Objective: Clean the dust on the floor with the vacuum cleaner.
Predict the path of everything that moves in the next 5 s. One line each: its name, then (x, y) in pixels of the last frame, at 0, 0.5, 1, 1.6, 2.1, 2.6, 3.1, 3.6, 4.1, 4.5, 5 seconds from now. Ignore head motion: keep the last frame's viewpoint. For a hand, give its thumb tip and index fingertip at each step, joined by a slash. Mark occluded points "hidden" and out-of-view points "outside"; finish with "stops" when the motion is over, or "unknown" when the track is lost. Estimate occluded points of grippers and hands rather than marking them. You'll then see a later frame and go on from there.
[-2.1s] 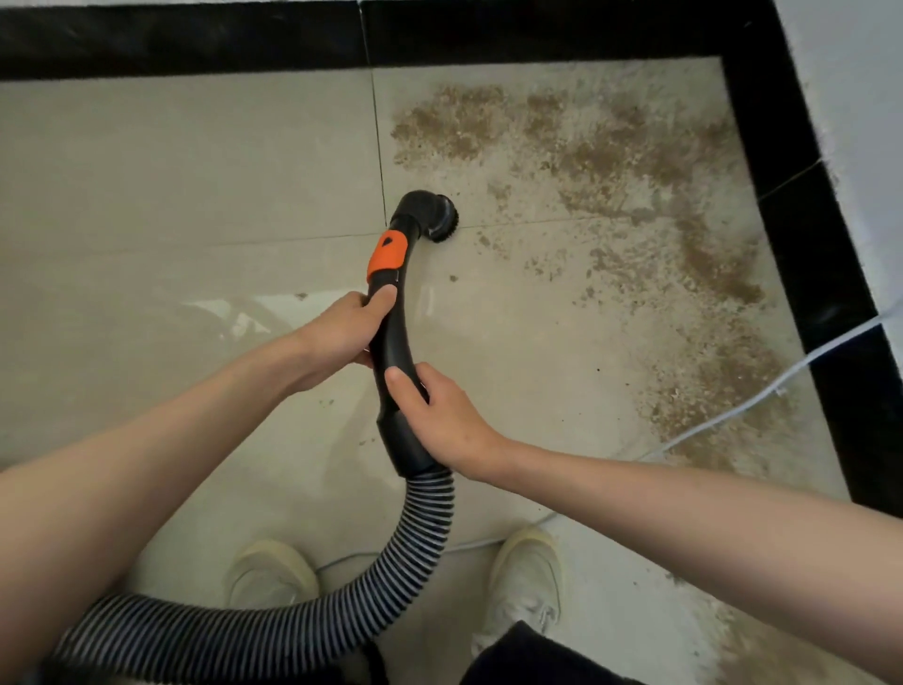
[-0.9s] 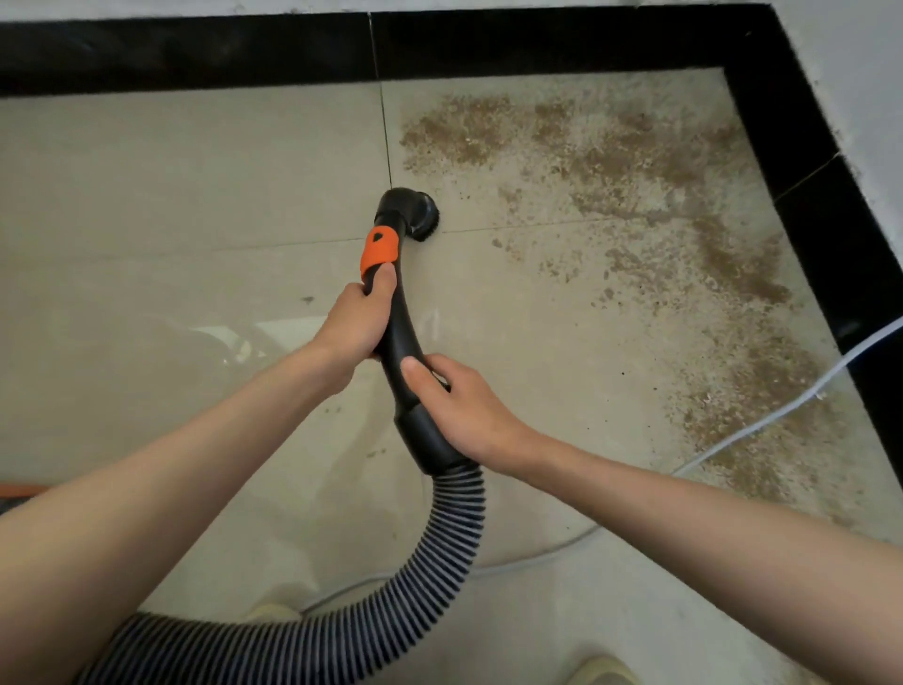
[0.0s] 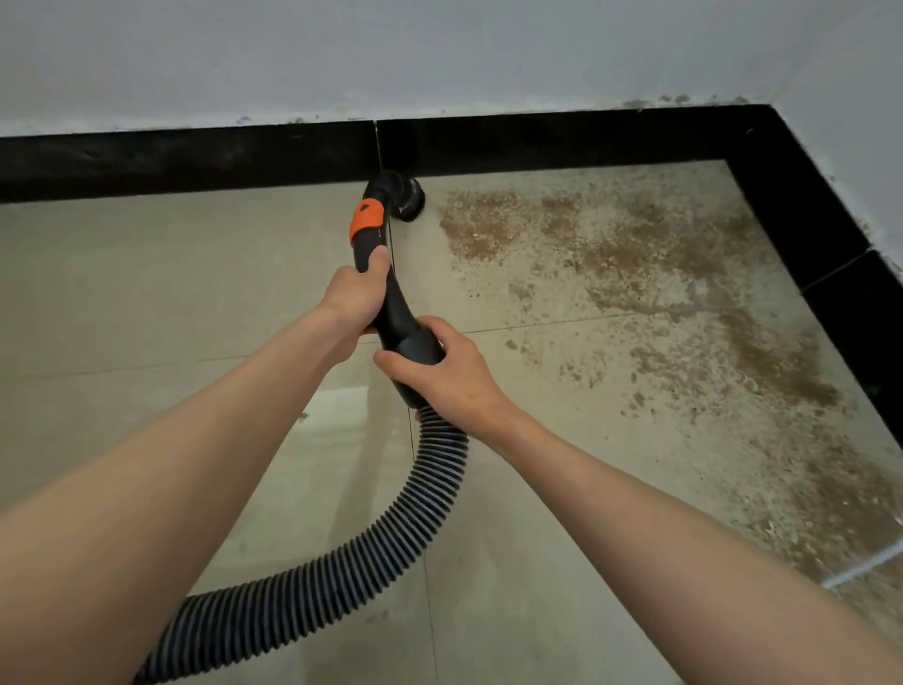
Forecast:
black and orange vacuum handle with brush nozzle and ribbed hose: (394, 311) (453, 292) (412, 292) (502, 286) (449, 312) (509, 306) (481, 327) (530, 355) (496, 369) (537, 419) (510, 421)
left hand: (379, 246)/(380, 277) (443, 234)/(436, 264) (393, 246)/(393, 269) (486, 233)/(485, 266) (432, 272)/(431, 300) (493, 253)/(496, 295) (465, 277)/(471, 309) (520, 297)/(521, 338) (484, 314)/(473, 339) (519, 342)/(505, 374) (485, 352)/(479, 368)
right hand: (375, 351)/(394, 333) (434, 321)/(447, 306) (400, 329)/(411, 304) (488, 317)/(498, 302) (447, 354)/(455, 333) (504, 346)/(514, 333) (478, 369)/(485, 351) (526, 398)/(534, 379) (504, 421)/(505, 393) (541, 474)/(544, 442) (512, 472)/(513, 440)

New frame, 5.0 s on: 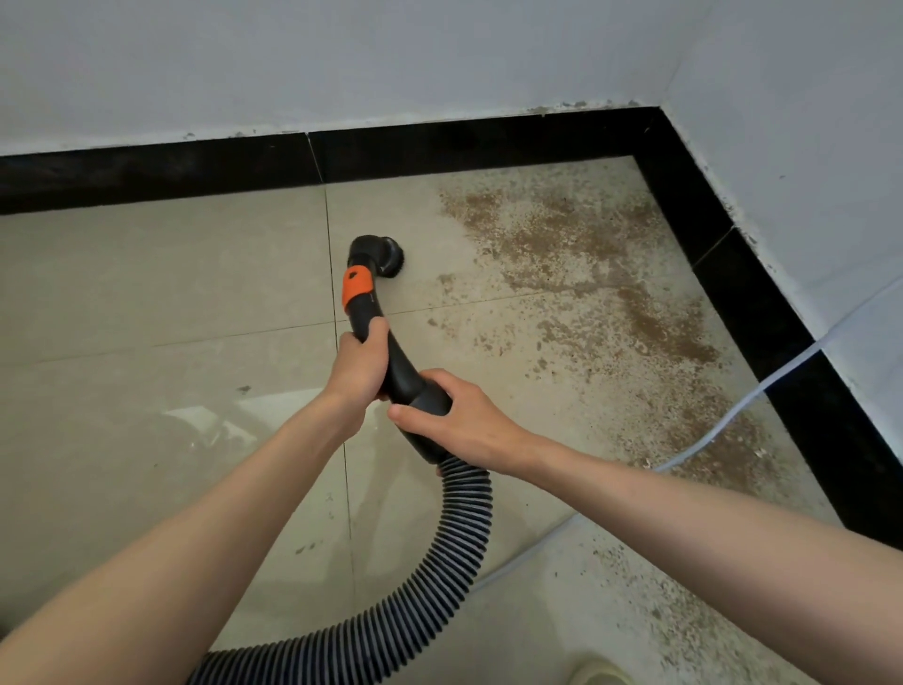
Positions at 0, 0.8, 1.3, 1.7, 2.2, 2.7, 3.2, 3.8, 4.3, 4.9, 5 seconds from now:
black and orange vacuum handle with brush nozzle and ribbed hose: (399, 373) (421, 393) (437, 433) (408, 439) (440, 497) (442, 529) (444, 491) (419, 343) (404, 311) (419, 280) (434, 280)
left hand: (381, 319)/(384, 336) (404, 331)/(395, 346) (436, 352)/(425, 373) (392, 358)/(377, 375) (440, 404)/(420, 419) (458, 428)/(437, 442) (465, 394)/(446, 402) (427, 260)/(407, 275) (401, 234)/(388, 254) (406, 228)/(396, 246) (421, 228)/(411, 247)
right hand: (385, 405)/(396, 386) (416, 427)/(424, 410) (417, 507)/(440, 488) (404, 508)/(425, 496) (435, 577)/(433, 572) (468, 389)/(469, 405) (455, 360)/(454, 361) (428, 362)/(419, 378) (397, 342)/(410, 323) (415, 303)/(419, 290) (426, 304)/(432, 292)

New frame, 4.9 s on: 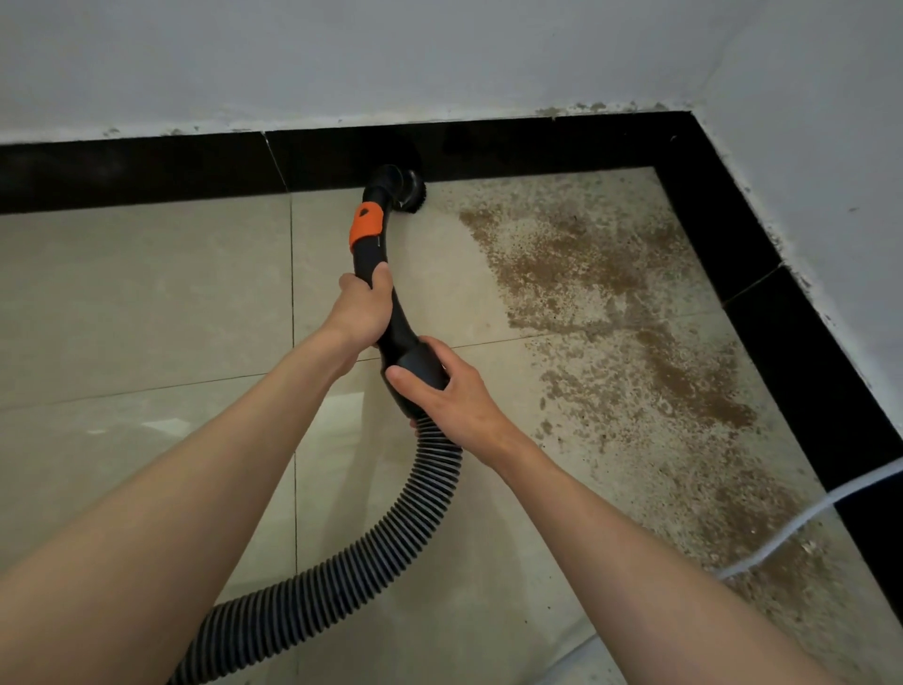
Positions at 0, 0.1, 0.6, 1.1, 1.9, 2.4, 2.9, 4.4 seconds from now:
black and orange vacuum handle with brush nozzle and ribbed hose: (395, 329) (415, 329) (476, 317) (455, 320) (525, 332) (457, 359) (538, 368) (498, 396)
left hand: (381, 262)/(370, 279) (400, 262)/(389, 280) (471, 252)/(453, 273) (444, 253)/(430, 276) (518, 262)/(497, 283) (441, 287)/(426, 307) (531, 295)/(510, 313) (482, 316)/(468, 338)
right hand: (387, 367)/(394, 347) (402, 368)/(411, 348) (467, 352)/(473, 336) (449, 353)/(457, 335) (516, 358)/(525, 347) (453, 393)/(459, 372) (530, 401)/(538, 388) (496, 438)/(499, 419)

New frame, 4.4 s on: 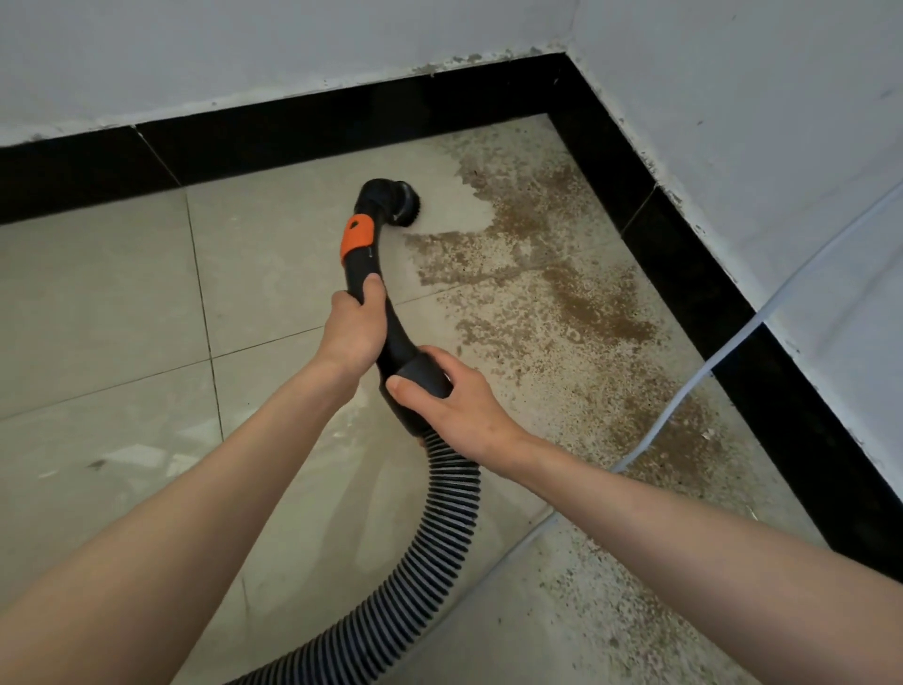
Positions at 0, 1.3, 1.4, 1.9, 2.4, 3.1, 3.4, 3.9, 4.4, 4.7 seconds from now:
black and orange vacuum handle with brush nozzle and ribbed hose: (395, 343) (415, 433) (434, 433) (450, 409) (446, 485) (456, 345) (444, 270) (442, 244) (473, 233) (478, 268)
left hand: (370, 272)/(369, 298) (383, 358)/(385, 374) (405, 355)/(405, 373) (428, 332)/(422, 353) (427, 400)/(425, 419) (451, 277)/(443, 308) (434, 216)/(428, 248) (440, 200)/(440, 229) (472, 192)/(469, 221) (475, 228)/(477, 260)
right hand: (386, 378)/(391, 362) (414, 489)/(416, 461) (432, 488)/(433, 463) (449, 460)/(449, 437) (432, 552)/(446, 521) (439, 378)/(449, 370) (423, 287)/(431, 287) (434, 267)/(442, 258) (466, 252)/(471, 247) (475, 295)/(481, 281)

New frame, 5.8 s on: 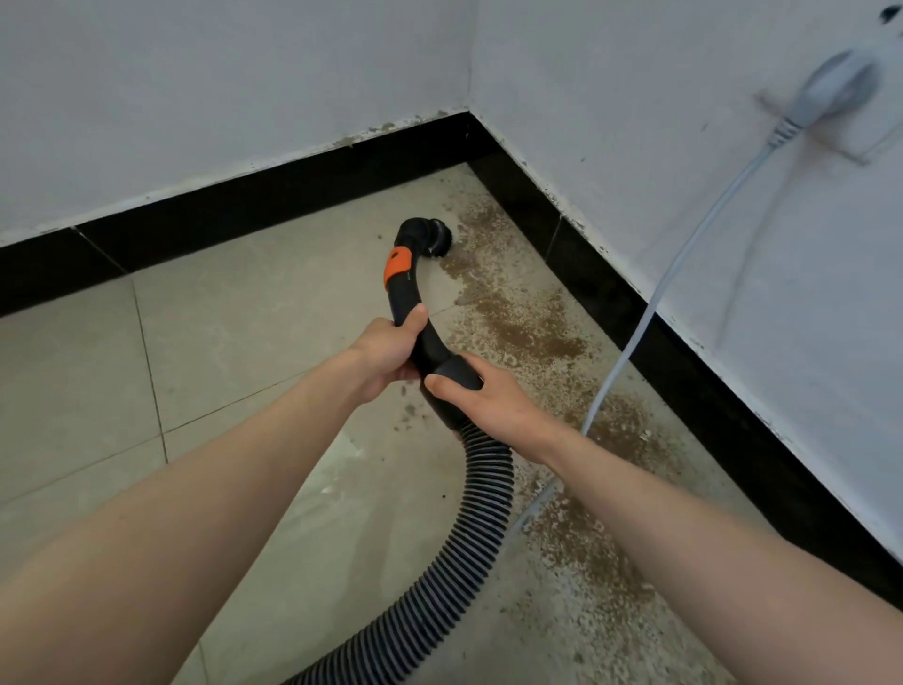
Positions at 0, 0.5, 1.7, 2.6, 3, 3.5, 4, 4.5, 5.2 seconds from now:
black and orange vacuum handle with brush nozzle and ribbed hose: (429, 345) (385, 336) (362, 319) (408, 274) (438, 267) (463, 288) (437, 289) (415, 312) (433, 268)
left hand: (424, 307)/(427, 335) (386, 294)/(379, 326) (360, 261)/(359, 295) (391, 221)/(387, 248) (426, 212)/(422, 239) (456, 232)/(450, 259) (430, 230)/(428, 259) (412, 256)/(406, 283) (421, 217)/(421, 241)
right hand: (425, 377)/(427, 374) (382, 365)/(385, 362) (352, 337)/(357, 337) (404, 284)/(406, 292) (435, 275)/(438, 284) (460, 295)/(462, 306) (430, 296)/(435, 309) (409, 319)/(414, 331) (426, 273)/(433, 287)

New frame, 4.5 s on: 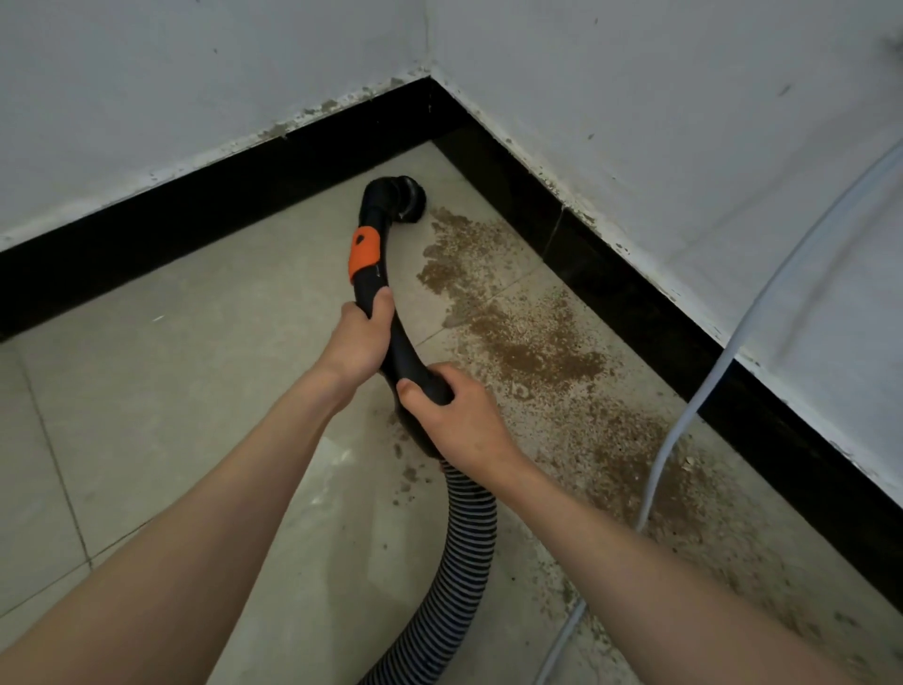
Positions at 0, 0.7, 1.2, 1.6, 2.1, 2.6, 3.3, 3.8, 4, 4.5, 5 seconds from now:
black and orange vacuum handle with brush nozzle and ribbed hose: (401, 356) (416, 296) (434, 279) (414, 315) (443, 280) (438, 273) (439, 339) (427, 374) (481, 377) (459, 328) (393, 421)
left hand: (386, 282)/(381, 311) (391, 229)/(393, 256) (415, 211)/(404, 231) (387, 236)/(372, 256) (414, 211)/(399, 232) (414, 205)/(402, 226) (412, 264)/(397, 284) (398, 295)/(379, 315) (462, 296)/(436, 311) (445, 256)/(427, 281) (364, 337)/(346, 355)
right hand: (397, 376)/(404, 386) (410, 310)/(421, 326) (428, 289)/(432, 294) (408, 324)/(406, 325) (440, 292)/(439, 302) (434, 285)/(438, 295) (435, 357)/(438, 372) (421, 396)/(427, 409) (476, 396)/(476, 413) (454, 348)/(455, 368) (390, 454)/(394, 460)

